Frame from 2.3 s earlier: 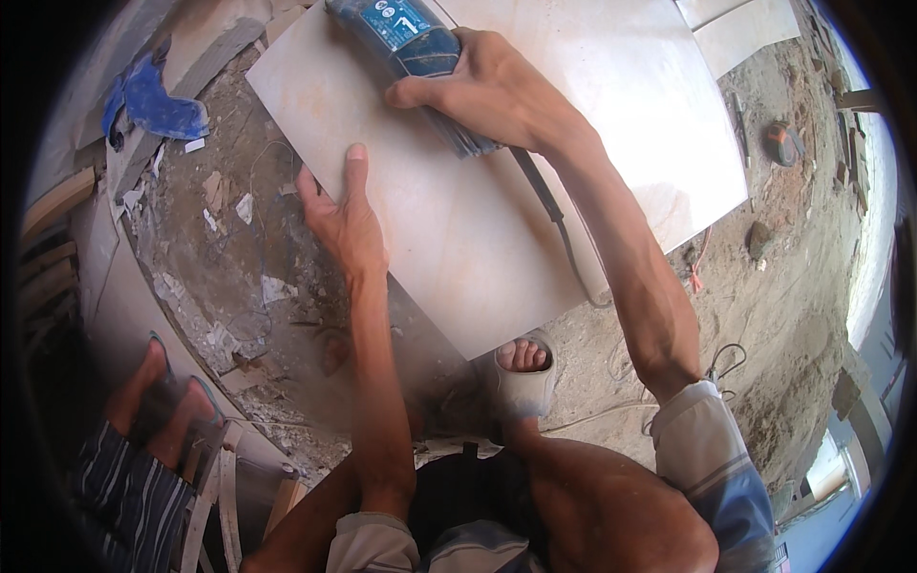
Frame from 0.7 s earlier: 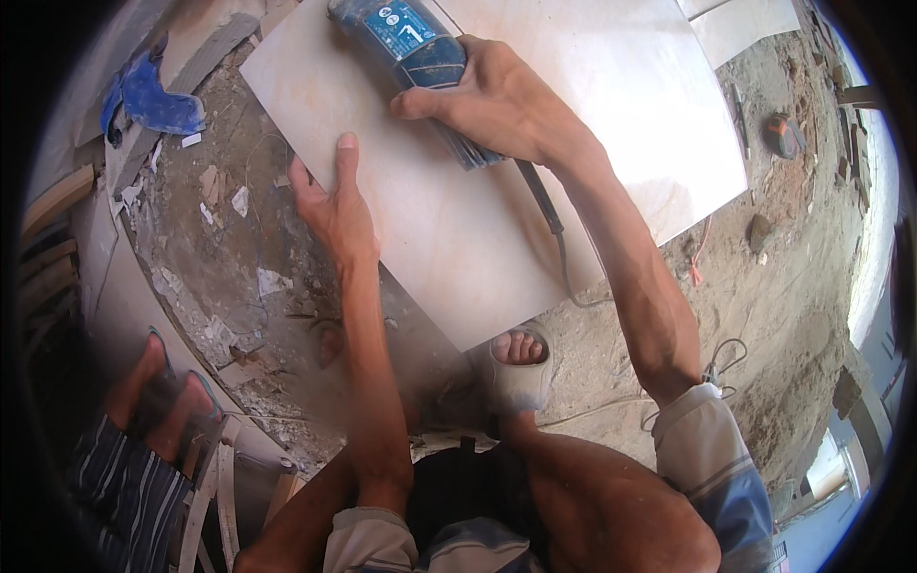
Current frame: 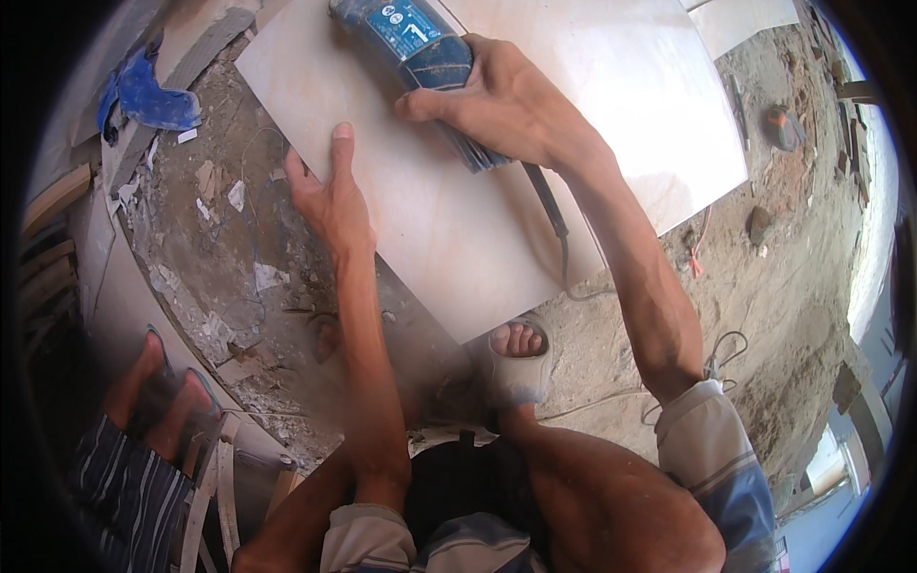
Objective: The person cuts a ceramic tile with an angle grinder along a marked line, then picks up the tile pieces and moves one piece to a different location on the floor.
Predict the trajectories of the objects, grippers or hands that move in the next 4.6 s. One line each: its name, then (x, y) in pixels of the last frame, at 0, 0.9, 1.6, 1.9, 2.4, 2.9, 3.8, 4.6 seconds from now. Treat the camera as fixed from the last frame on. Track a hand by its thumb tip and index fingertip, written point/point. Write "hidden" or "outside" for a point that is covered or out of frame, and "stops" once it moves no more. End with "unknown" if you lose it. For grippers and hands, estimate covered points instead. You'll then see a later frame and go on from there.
blue angle grinder: (410, 39) (419, 47) (426, 57) (428, 60) (433, 69) (441, 77) (448, 87) (458, 100)
right hand: (415, 113)/(457, 85) (423, 125)/(465, 94) (432, 137)/(469, 106) (432, 140)/(472, 107) (441, 150)/(475, 116) (446, 161)/(478, 121) (457, 171)/(488, 129) (466, 188)/(492, 141)

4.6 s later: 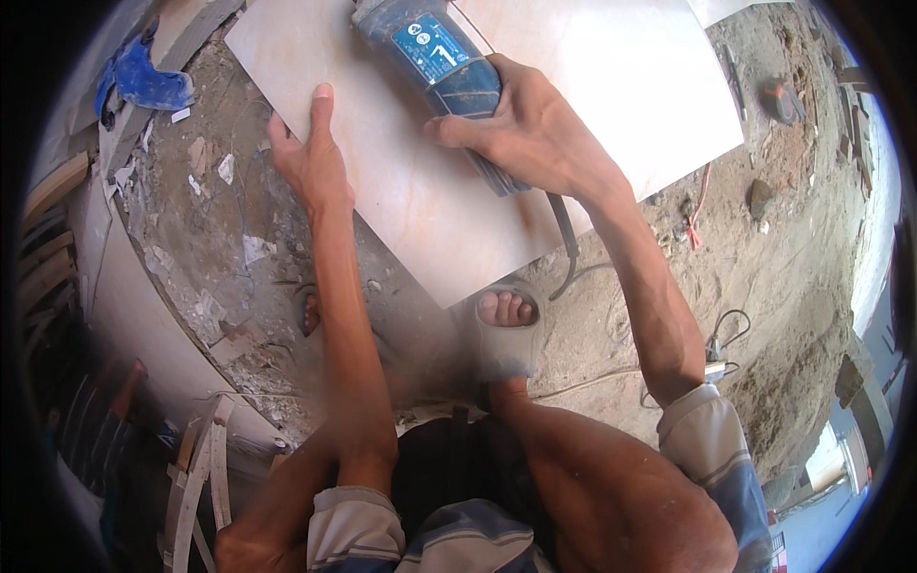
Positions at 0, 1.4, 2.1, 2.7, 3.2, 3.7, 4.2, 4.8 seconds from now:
blue angle grinder: (436, 56) (450, 72) (457, 79) (467, 92) (470, 93) (474, 102) (486, 118) (483, 115)
right hand: (442, 137)/(474, 98) (456, 157)/(485, 113) (463, 167)/(490, 120) (476, 184)/(498, 131) (475, 182)/(500, 132) (484, 191)/(505, 140) (492, 210)/(514, 155) (487, 203)/(510, 150)

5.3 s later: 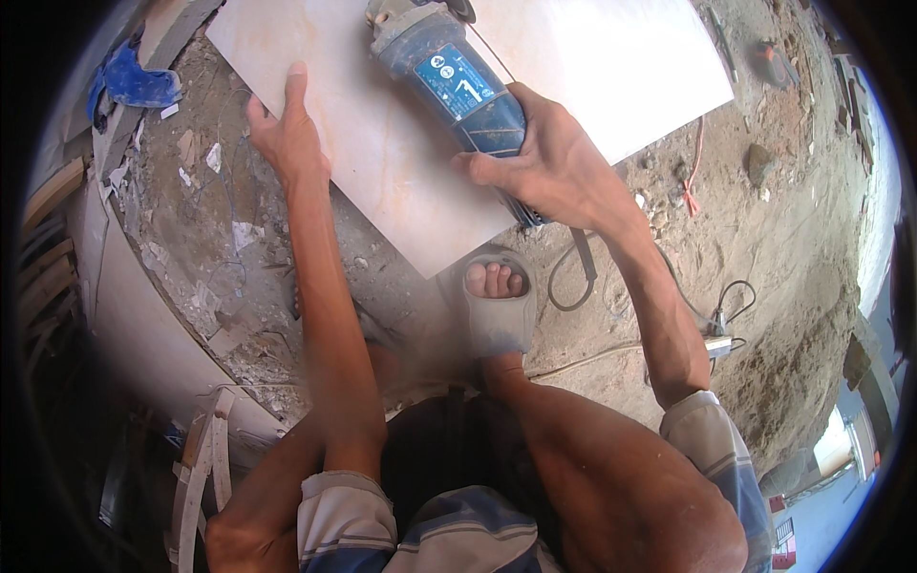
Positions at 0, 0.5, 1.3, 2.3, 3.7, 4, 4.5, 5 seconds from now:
blue angle grinder: (458, 85) (467, 95) (473, 105) (483, 122) (507, 148) (510, 156) (503, 147) (507, 159)
right hand: (463, 169)/(489, 123) (476, 181)/(499, 137) (482, 193)/(506, 148) (493, 208)/(514, 160) (512, 230)/(531, 182) (516, 240)/(535, 190) (511, 228)/(530, 178) (518, 244)/(537, 195)

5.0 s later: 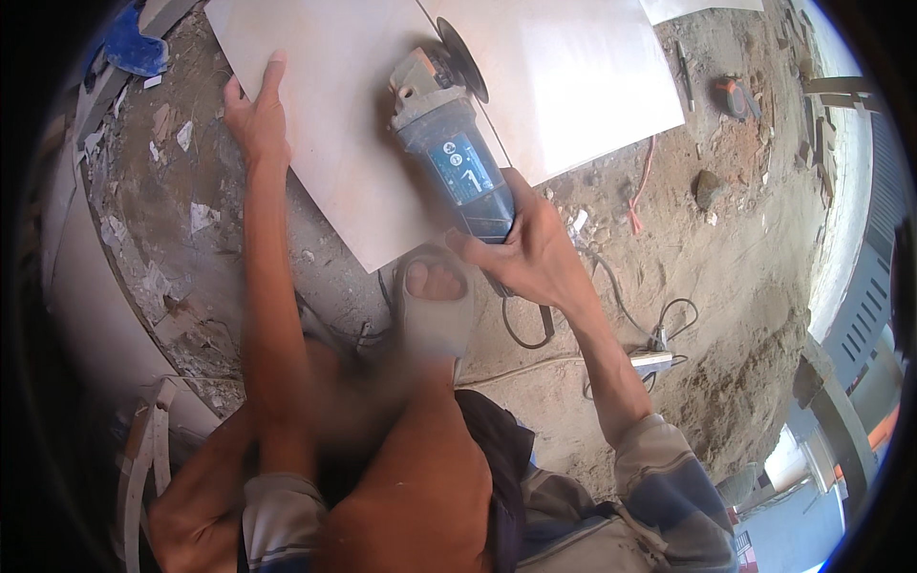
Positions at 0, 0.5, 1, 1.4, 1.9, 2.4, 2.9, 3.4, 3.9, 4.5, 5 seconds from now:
blue angle grinder: (458, 162) (474, 181) (472, 176) (485, 198) (470, 172) (474, 177) (481, 189) (489, 207) (484, 194) (494, 215) (489, 202)
right hand: (460, 242)/(483, 199) (471, 257)/(491, 210) (467, 252)/(487, 203) (479, 276)/(501, 224) (466, 250)/(484, 200) (470, 253)/(489, 206) (477, 263)/(493, 216) (489, 284)/(504, 230) (479, 268)/(497, 218) (490, 288)/(507, 232) (486, 274)/(502, 224)

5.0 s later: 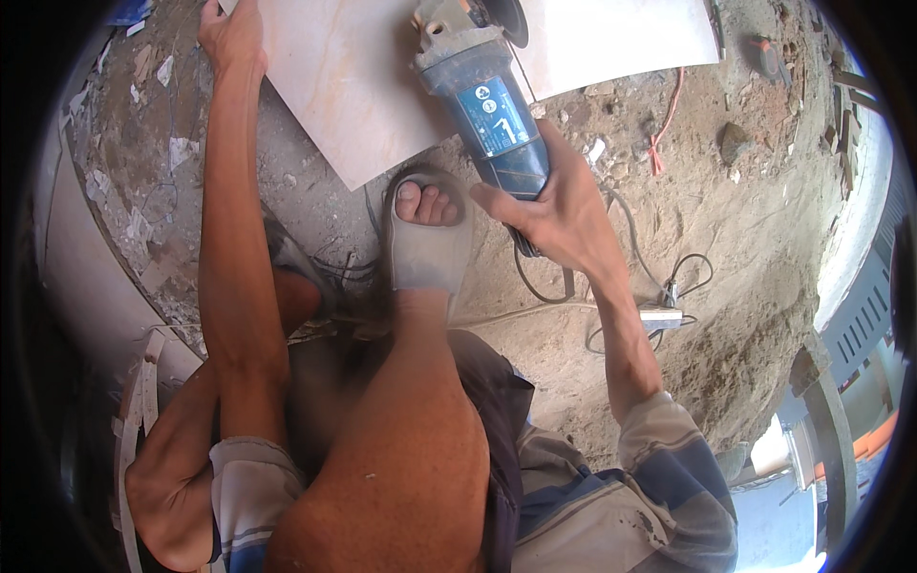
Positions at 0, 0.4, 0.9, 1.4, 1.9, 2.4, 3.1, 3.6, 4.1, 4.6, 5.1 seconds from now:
blue angle grinder: (491, 113) (500, 133) (508, 147) (514, 156) (523, 183) (531, 203) (528, 197) (533, 211) (508, 155) (487, 116) (493, 128)
right hand: (486, 194)/(507, 141) (484, 210)/(511, 155) (498, 230)/(520, 175) (502, 238)/(525, 183) (512, 258)/(533, 200) (521, 272)/(541, 217) (518, 266)/(535, 208) (522, 276)/(540, 221) (503, 234)/(522, 178) (482, 193)/(502, 135) (491, 207)/(509, 149)

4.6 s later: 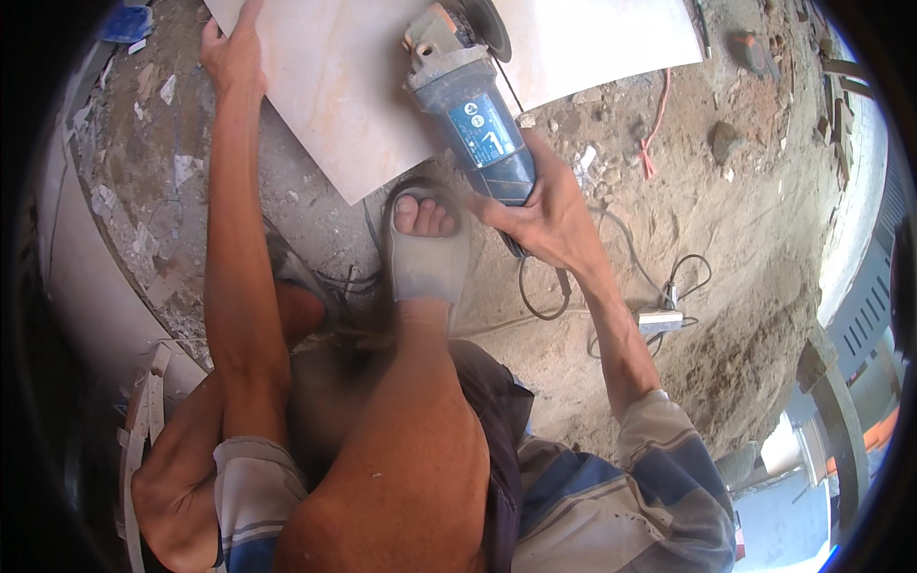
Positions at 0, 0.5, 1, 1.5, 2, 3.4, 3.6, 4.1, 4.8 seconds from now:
blue angle grinder: (479, 129) (485, 140) (488, 146) (490, 150) (491, 153) (494, 160) stops
right hand: (476, 203)/(494, 147) (485, 217)/(501, 160) (486, 224)/(504, 164) (489, 226)/(508, 171) (484, 230)/(505, 176) (489, 235)/(510, 181) stops

